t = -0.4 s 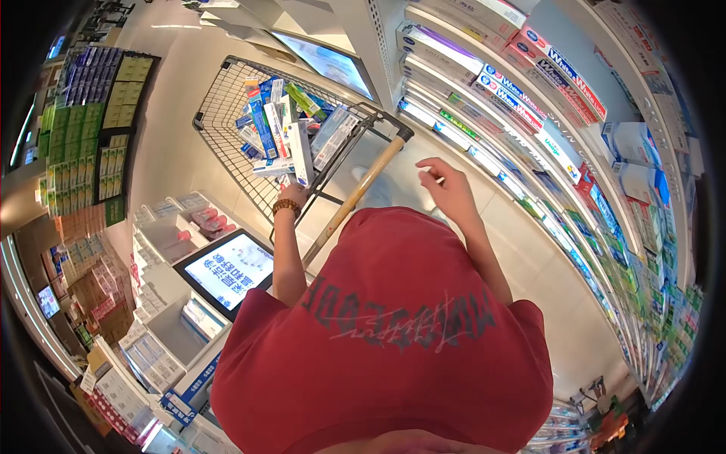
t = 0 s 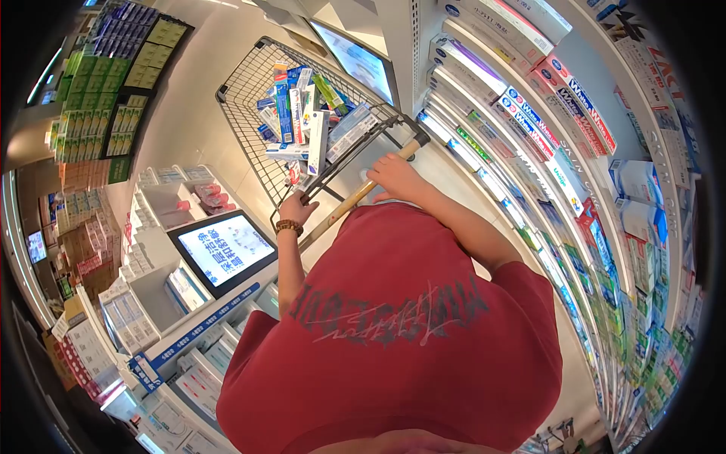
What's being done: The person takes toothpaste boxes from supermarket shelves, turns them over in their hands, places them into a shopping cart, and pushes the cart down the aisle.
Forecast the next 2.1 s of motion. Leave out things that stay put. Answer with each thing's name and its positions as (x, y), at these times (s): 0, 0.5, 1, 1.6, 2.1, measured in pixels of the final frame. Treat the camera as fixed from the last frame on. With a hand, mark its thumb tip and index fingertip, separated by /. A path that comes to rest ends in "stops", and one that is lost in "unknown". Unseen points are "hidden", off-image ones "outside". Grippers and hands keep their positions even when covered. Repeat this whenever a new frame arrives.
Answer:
metal wire shopping cart: (306, 127) (317, 137) (347, 165) (386, 223) (427, 284)
left hand: (316, 201)/(306, 198) (327, 196)/(317, 195) (369, 234)/(356, 235) (409, 292)/(397, 291) (445, 344)/(439, 341)
right hand: (376, 189)/(376, 179) (389, 192)/(389, 188) (437, 237)/(435, 233) (471, 302)/(471, 299) (495, 348)/(497, 345)

